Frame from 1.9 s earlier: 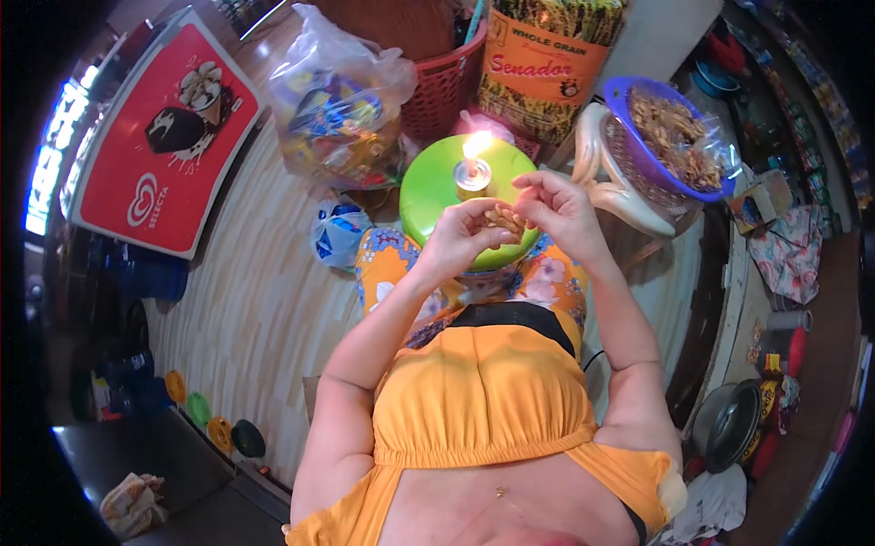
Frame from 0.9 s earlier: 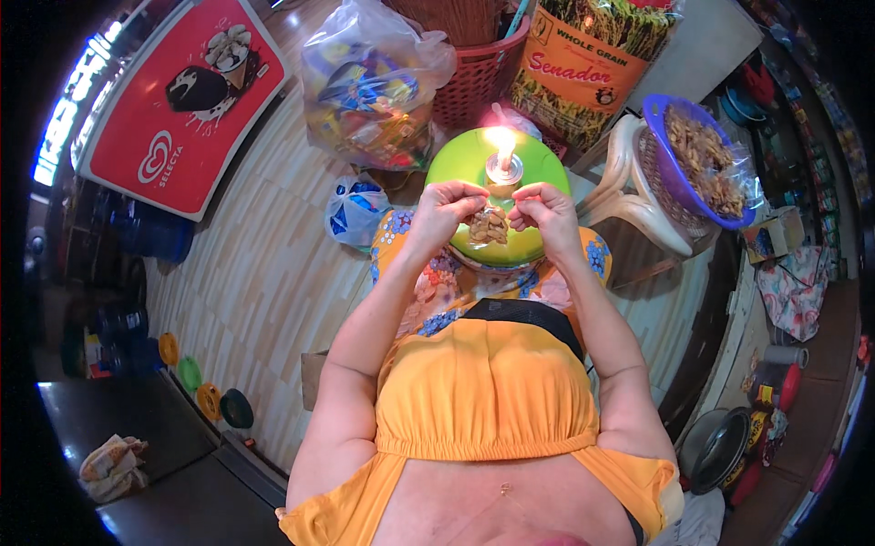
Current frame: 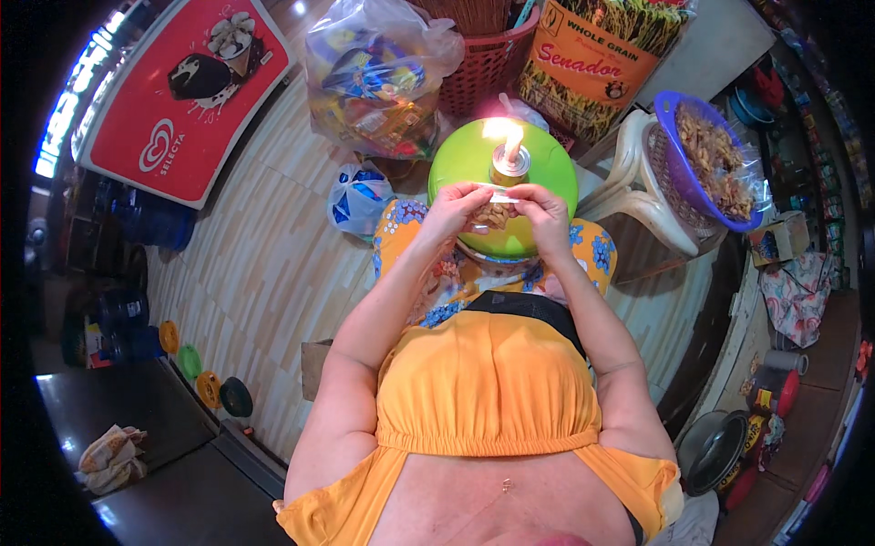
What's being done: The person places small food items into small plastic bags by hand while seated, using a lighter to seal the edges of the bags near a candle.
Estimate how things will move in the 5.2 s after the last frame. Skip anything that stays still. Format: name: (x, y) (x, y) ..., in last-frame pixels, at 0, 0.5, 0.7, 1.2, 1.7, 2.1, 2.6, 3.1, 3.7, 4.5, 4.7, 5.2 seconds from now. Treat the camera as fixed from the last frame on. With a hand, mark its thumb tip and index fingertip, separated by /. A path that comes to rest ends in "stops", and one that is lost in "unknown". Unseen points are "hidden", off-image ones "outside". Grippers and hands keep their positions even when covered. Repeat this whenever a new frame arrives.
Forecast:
small clear plastic bag of food: (494, 214) (494, 215) (492, 214) (490, 211) (453, 192) (388, 203) hidden hidden (400, 244) hidden hidden hidden
white candle: (511, 153) (511, 153) (511, 153) (511, 153) (511, 153) (476, 174) (446, 192) (427, 205) (396, 205) (531, 158) stops
left hand: (489, 190)/(498, 192) (488, 193)/(498, 199) (492, 195)/(498, 195) (493, 189)/(499, 191) (459, 172)/(462, 178) (387, 192)/(390, 194) (432, 176)/(423, 178) (431, 212)/(423, 209) (398, 210)/(406, 216) (485, 179)/(494, 182) (483, 184)/(488, 182) (494, 187)/(496, 182)
right hand: (518, 199)/(510, 194) (507, 194)/(502, 196) (504, 193)/(500, 194) (501, 189)/(499, 190) (522, 98)/(529, 98) (524, 130)/(529, 127) (533, 135)/(539, 136) (532, 134)/(539, 135) (551, 172)/(551, 167) (528, 171)/(532, 159) (542, 172)/(547, 158) (542, 162)/(541, 161)

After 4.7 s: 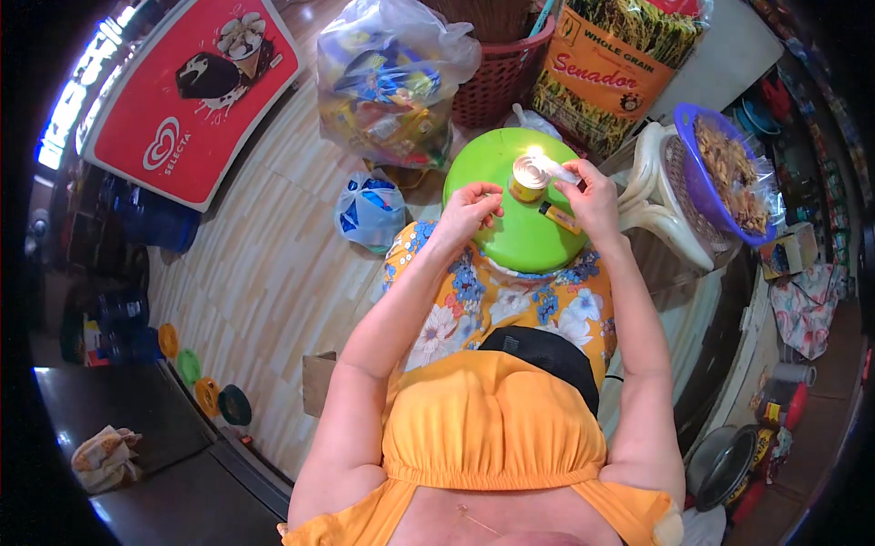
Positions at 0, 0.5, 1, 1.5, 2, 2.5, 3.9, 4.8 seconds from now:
left hand: (500, 196)/(504, 194) (511, 199)/(513, 194) (514, 202)/(514, 196) stops
right hand: (561, 184)/(566, 170) (561, 174)/(560, 173) (564, 166)/(565, 171) (562, 164)/(560, 172) (565, 162)/(562, 170) stops

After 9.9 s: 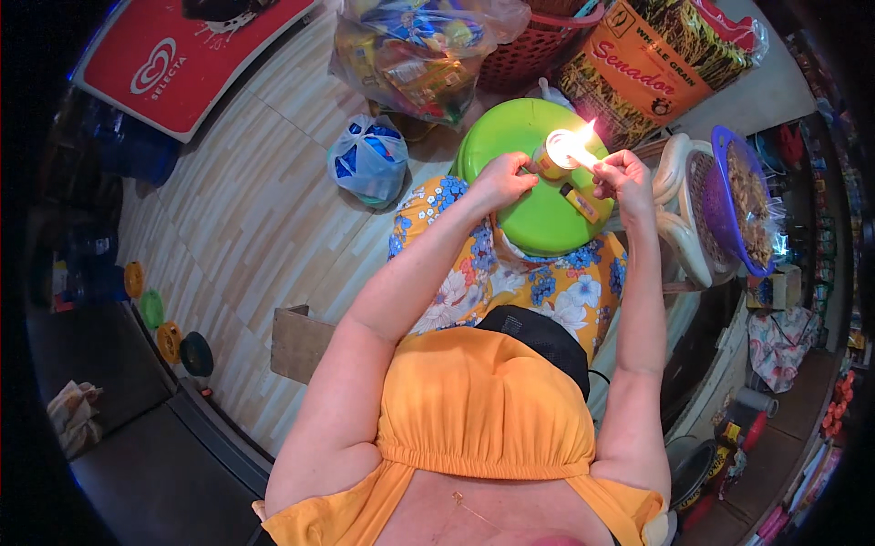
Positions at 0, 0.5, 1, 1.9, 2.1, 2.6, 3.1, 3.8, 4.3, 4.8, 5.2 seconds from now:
white candle: (585, 158) (593, 149) (601, 139) (581, 140) stops
left hand: (536, 180)/(534, 176) (535, 179)/(535, 173) (534, 181)/(533, 173) (568, 147)/(569, 133) (568, 148)/(572, 132) (572, 151)/(574, 139) (567, 147)/(567, 134) (563, 148)/(565, 137) (565, 154)/(569, 142) (565, 154)/(565, 142) (511, 123)/(509, 114)
right hand: (598, 164)/(604, 164) (599, 171)/(595, 155) (600, 148)/(597, 140) (573, 150)/(574, 140) (572, 150)/(575, 139) (577, 157)/(577, 142) (576, 154)/(579, 142) (581, 149)/(580, 143) (582, 145)/(580, 137) (580, 149)/(579, 138) (609, 162)/(603, 152)

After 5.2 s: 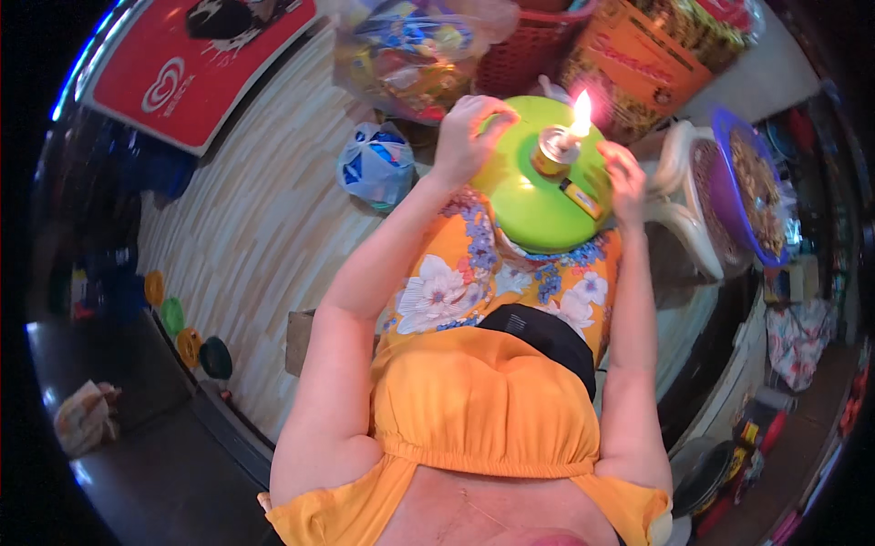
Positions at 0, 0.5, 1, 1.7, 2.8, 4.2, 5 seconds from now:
small clear plastic bag of food: hidden (412, 229) (426, 233) hidden (552, 224) (555, 220) (555, 198)
left hand: (504, 124)/(502, 115) (379, 233)/(373, 222) (420, 220)/(414, 222) (424, 223)/(417, 224) (544, 201)/(533, 196) (554, 189)/(558, 188) (553, 168)/(558, 172)
right hand: (608, 157)/(602, 148) (632, 210)/(627, 209) (632, 225)/(628, 226) (610, 214)/(615, 205) (564, 208)/(555, 198) (572, 193)/(566, 193) (587, 184)/(581, 173)

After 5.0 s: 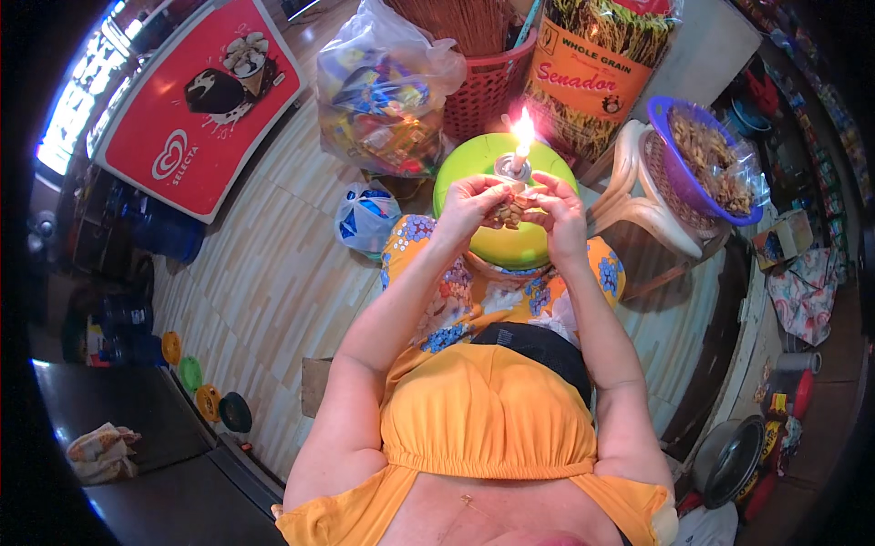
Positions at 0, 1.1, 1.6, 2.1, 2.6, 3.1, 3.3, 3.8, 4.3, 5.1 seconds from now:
small clear plastic bag of food: (509, 210) (504, 185) (499, 170) (501, 164) (506, 177) (495, 174) (493, 168) (504, 155) (507, 164) (498, 174)
left hand: (506, 187)/(512, 189) (497, 163)/(504, 164) (484, 136)/(500, 147) (500, 140)/(507, 145) (506, 155)/(512, 158) (494, 149)/(500, 158) (491, 138)/(498, 149) (503, 130)/(507, 138) (512, 141)/(515, 149) (493, 154)/(500, 155)
right hand: (540, 194)/(532, 186) (518, 173)/(516, 168) (518, 161)/(512, 160) (524, 159)/(518, 160) (530, 168)/(528, 170) (520, 170)/(514, 164) (521, 164)/(512, 163) (528, 154)/(519, 152) (534, 165)/(528, 162) (521, 171)/(513, 167)

